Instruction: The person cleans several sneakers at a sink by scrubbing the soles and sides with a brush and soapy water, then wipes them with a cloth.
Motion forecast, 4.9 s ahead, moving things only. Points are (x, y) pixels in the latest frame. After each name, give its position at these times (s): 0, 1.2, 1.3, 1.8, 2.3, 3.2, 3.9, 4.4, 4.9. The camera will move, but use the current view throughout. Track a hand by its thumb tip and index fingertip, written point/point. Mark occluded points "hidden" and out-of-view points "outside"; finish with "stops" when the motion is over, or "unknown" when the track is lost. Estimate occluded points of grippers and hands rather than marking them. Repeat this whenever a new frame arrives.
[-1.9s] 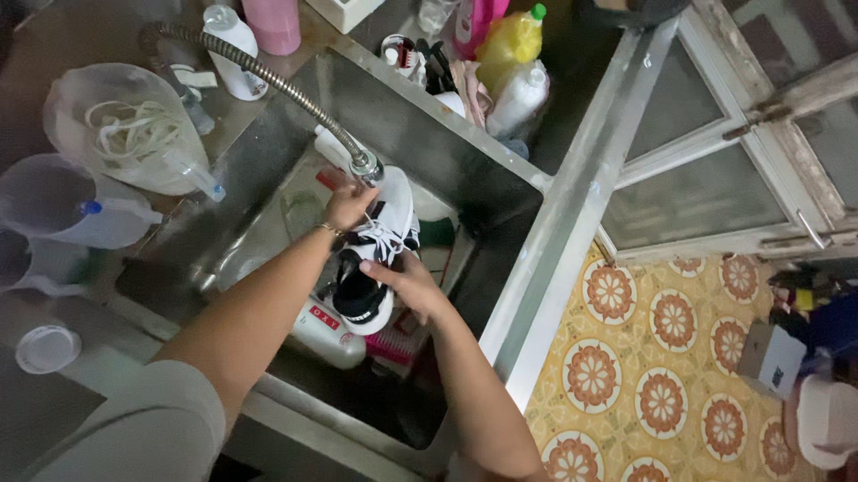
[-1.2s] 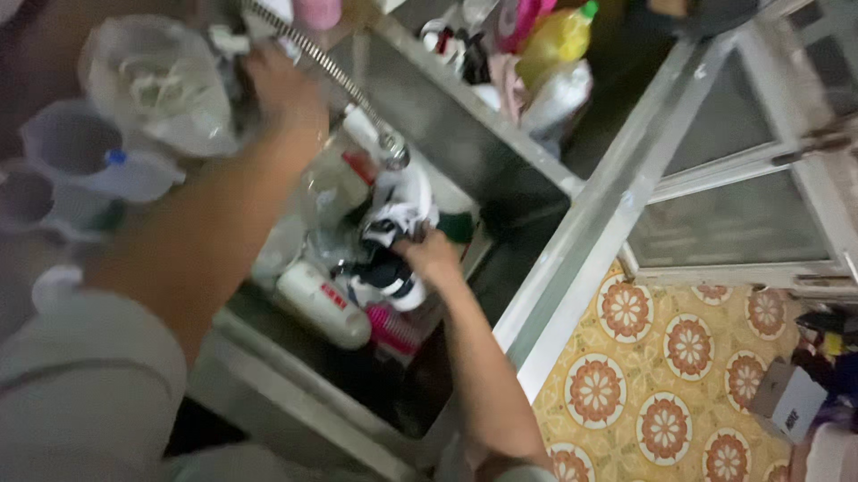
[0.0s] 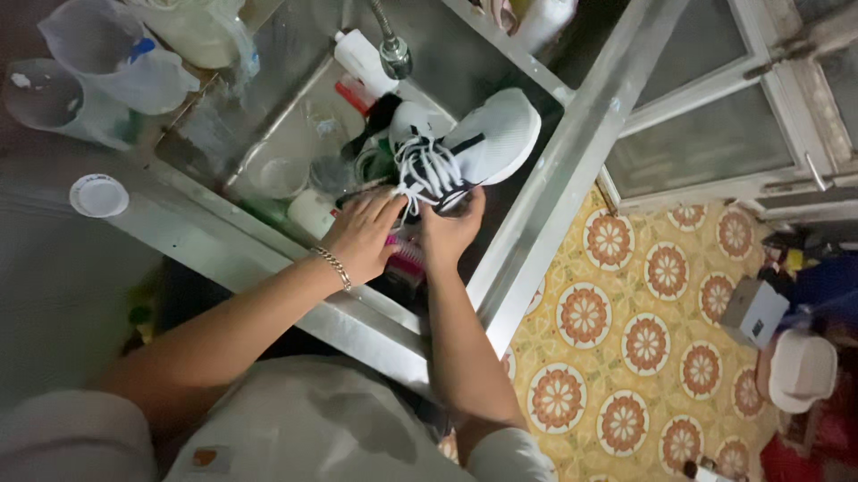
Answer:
black and white sneaker: (463, 158) (241, 250) (233, 256) (220, 249) (279, 214) (289, 211) (216, 255) stops
pink scrub brush: (405, 257) (397, 203) (383, 185) (260, 143) (365, 194) (342, 195) stops
clear plastic bottle: (326, 131) (326, 131) (326, 131) (326, 131) (326, 131) (397, 117) (373, 72) (320, 50) (276, 49)
left hand: (406, 244)/(407, 198) (252, 344)/(213, 255) (227, 357)/(203, 270) (184, 340)/(176, 267) (219, 323)/(263, 254) (242, 304)/(251, 240) (183, 334)/(180, 274) (173, 333)/(161, 279) (156, 331)/(152, 278)
right hand: (420, 188)/(466, 177) (394, 211)/(405, 214) (389, 191)/(389, 200) (281, 160)/(280, 156) (391, 189)/(394, 187) (374, 154)/(401, 132) (361, 84)/(397, 47) (305, 67)/(346, 33) (264, 56)/(290, 34)

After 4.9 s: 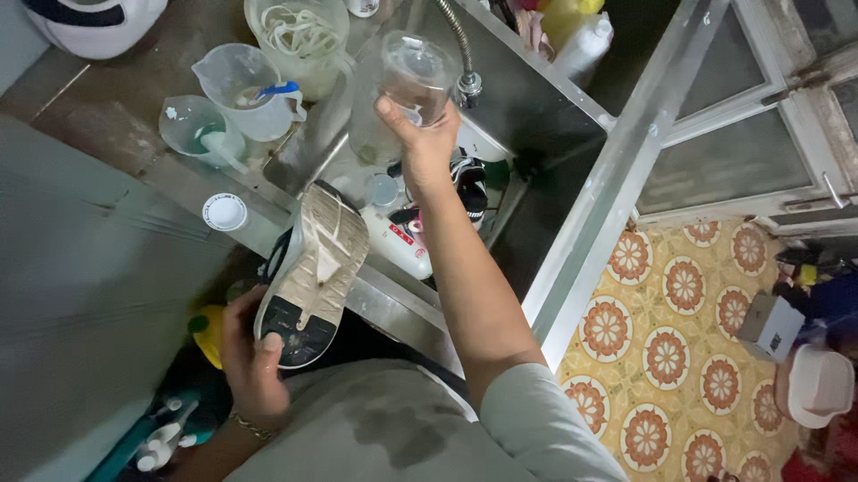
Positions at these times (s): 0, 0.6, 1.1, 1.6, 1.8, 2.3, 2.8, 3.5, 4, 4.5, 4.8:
black and white sneaker: (314, 274) (313, 276) (313, 275) (311, 277) (311, 276) (312, 266) (317, 249) (316, 247) (316, 250) (312, 255) (311, 260)
clear plastic bottle: (399, 102) (384, 102) (384, 87) (385, 82) (389, 88) (417, 143) (400, 175) stops
flexible metal faucet hose: (457, 29) (457, 29) (457, 29) (457, 29) (457, 29) (457, 29) (457, 29) (457, 29) outside (375, 54) (365, 63)
left hand: (277, 340)/(260, 293) (274, 343)/(261, 296) (277, 342)/(265, 296) (280, 342)/(265, 297) (277, 340)/(264, 295) (285, 326)/(269, 285) (294, 305)/(278, 271) (290, 306)/(270, 271) (287, 303)/(275, 266) (276, 322)/(264, 276) (279, 329)/(261, 282)
right hand: (377, 104)/(396, 85) (359, 102)/(377, 85) (359, 89)/(382, 79) (361, 77)/(381, 73) (365, 82)/(386, 80) (390, 149)/(424, 140) (342, 47)/outside (343, 39)/outside (462, 82)/(470, 68) (349, 165)/(353, 146) (330, 167)/(334, 151)

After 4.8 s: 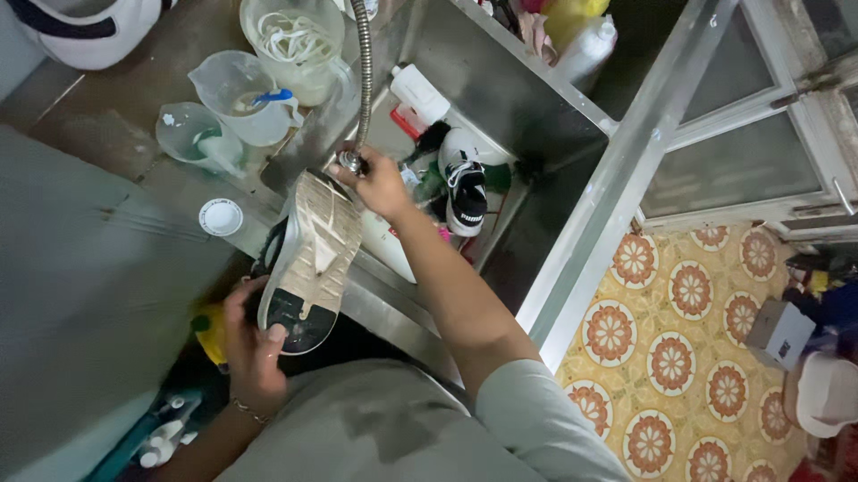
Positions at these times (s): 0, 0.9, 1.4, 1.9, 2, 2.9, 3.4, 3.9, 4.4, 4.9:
pink scrub brush: (445, 234) (445, 234) (445, 234) (445, 234) (445, 234) (445, 234) (447, 247) (401, 181) (378, 179) (359, 176)
flexible metal faucet hose: (366, 67) (366, 70) (369, 59) (409, 15) (432, 59) stops
left hand: (278, 330)/(262, 282) (282, 328)/(265, 281) (281, 326)/(267, 280) (275, 323)/(268, 280) (275, 318)/(270, 278) (275, 312)/(273, 272) (272, 321)/(264, 281) (250, 314)/(255, 277) (266, 329)/(276, 287) (325, 327)/(280, 282)
right hand: (332, 169)/(337, 153) (341, 173)/(343, 151) (349, 171)/(346, 154) (432, 105)/(429, 120) (399, 86)/(386, 106) (425, 194)/(418, 202) (442, 255)/(453, 247) (398, 211)/(408, 199) (348, 194)/(351, 192) (382, 181)/(388, 192)

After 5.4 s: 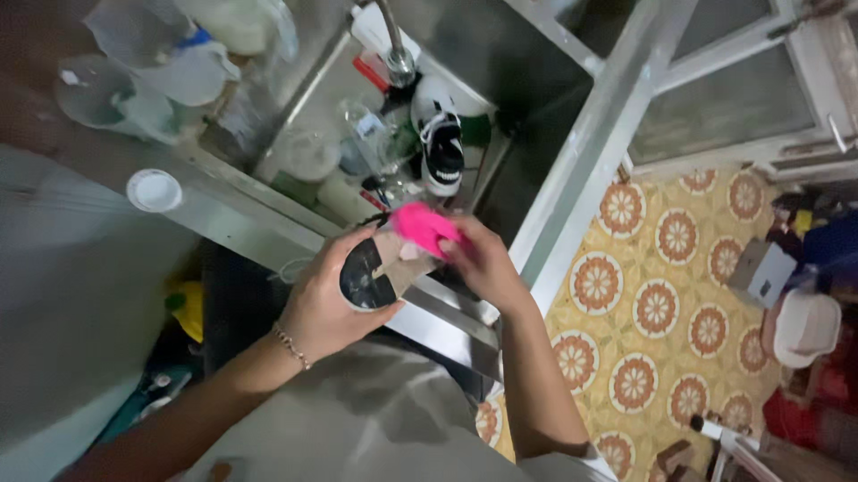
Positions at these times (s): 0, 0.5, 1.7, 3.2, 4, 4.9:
black and white sneaker: (386, 262) (383, 269) (392, 253) (391, 257) (403, 243) (394, 250)
pink scrub brush: (425, 228) (431, 254) (421, 231) (415, 239) (408, 279) (428, 267)
left hand: (394, 303)/(366, 229) (395, 308)/(371, 236) (393, 292)/(388, 229) (391, 296)/(369, 242) (395, 292)/(371, 241) (403, 274)/(368, 232)
right hand: (444, 238)/(450, 231) (431, 223)/(430, 251) (426, 216)/(428, 239) (408, 222)/(418, 249) (402, 260)/(411, 285) (417, 257)/(421, 278)

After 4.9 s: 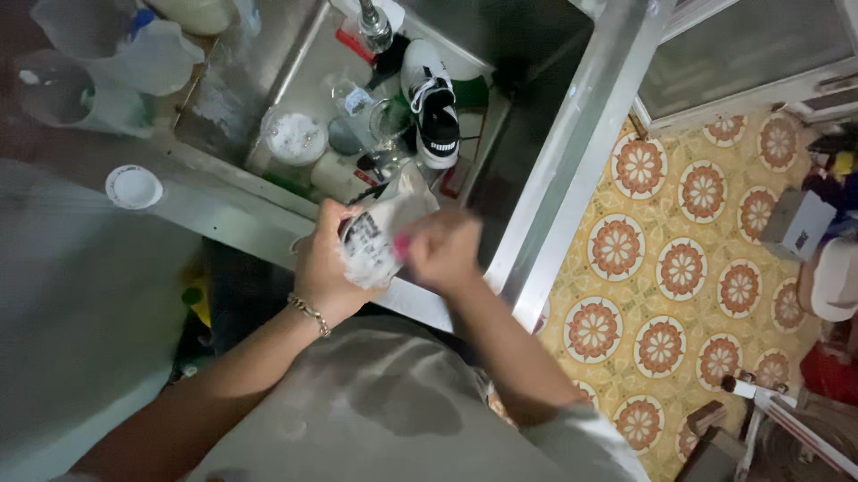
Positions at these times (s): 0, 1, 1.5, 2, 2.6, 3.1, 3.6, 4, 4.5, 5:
black and white sneaker: (383, 230) (337, 273) (320, 277) (318, 280) (322, 279) (311, 294) (324, 280) (316, 278) (329, 268) (333, 258)
pink scrub brush: (402, 245) (391, 252) (378, 250) (365, 220) (378, 189) (333, 238) (379, 204) (374, 237) (374, 253) (371, 252)
left hand: (394, 255)/(356, 214) (337, 316)/(285, 265) (312, 340)/(267, 280) (314, 342)/(268, 288) (309, 316)/(269, 280) (299, 338)/(258, 300) (310, 335)/(262, 291) (306, 330)/(258, 282) (323, 318)/(271, 272) (337, 299)/(285, 262)
right hand: (409, 236)/(416, 257) (401, 236)/(420, 264) (397, 240)/(385, 253) (384, 218)/(391, 239) (373, 181)/(393, 199) (336, 233)/(342, 245) (388, 192)/(374, 208) (380, 238)/(388, 249) (381, 241)/(398, 263) (384, 243)/(396, 270)

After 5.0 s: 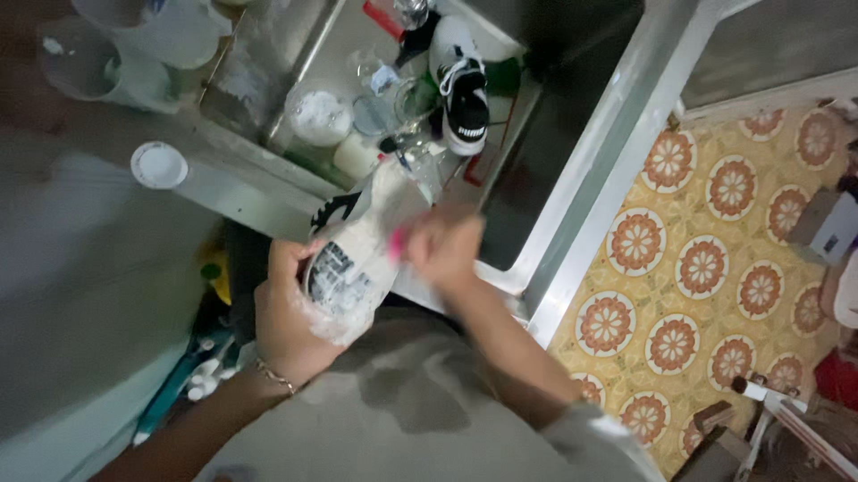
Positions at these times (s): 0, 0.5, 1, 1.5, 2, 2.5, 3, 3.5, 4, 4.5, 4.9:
black and white sneaker: (362, 249) (366, 240) (380, 214) (376, 243) (371, 234) (435, 192) (432, 177) (464, 173) (456, 186) (467, 152) (441, 178)
pink scrub brush: (398, 242) (408, 223) (366, 268) (389, 208) (378, 236) (415, 216) (462, 191) (522, 160) (519, 178) (481, 201) (511, 147)
left hand: (364, 290)/(313, 251) (372, 282)/(325, 235) (370, 280)/(339, 231) (366, 288)/(340, 250) (360, 286)/(325, 241) (404, 270)/(348, 212) (479, 189)/(473, 101) (463, 85)/(488, 105) (468, 109)/(490, 117) (487, 141)/(495, 135) (435, 95)/(475, 110)
right hand: (412, 233)/(423, 262) (420, 212)/(437, 240) (375, 259)/(398, 284) (383, 197)/(403, 223) (374, 236)/(396, 253) (501, 150)/(487, 145) (448, 206)/(468, 157) (502, 168)/(508, 195) (505, 179)/(511, 195) (476, 202)/(494, 211) (492, 156)/(495, 182)

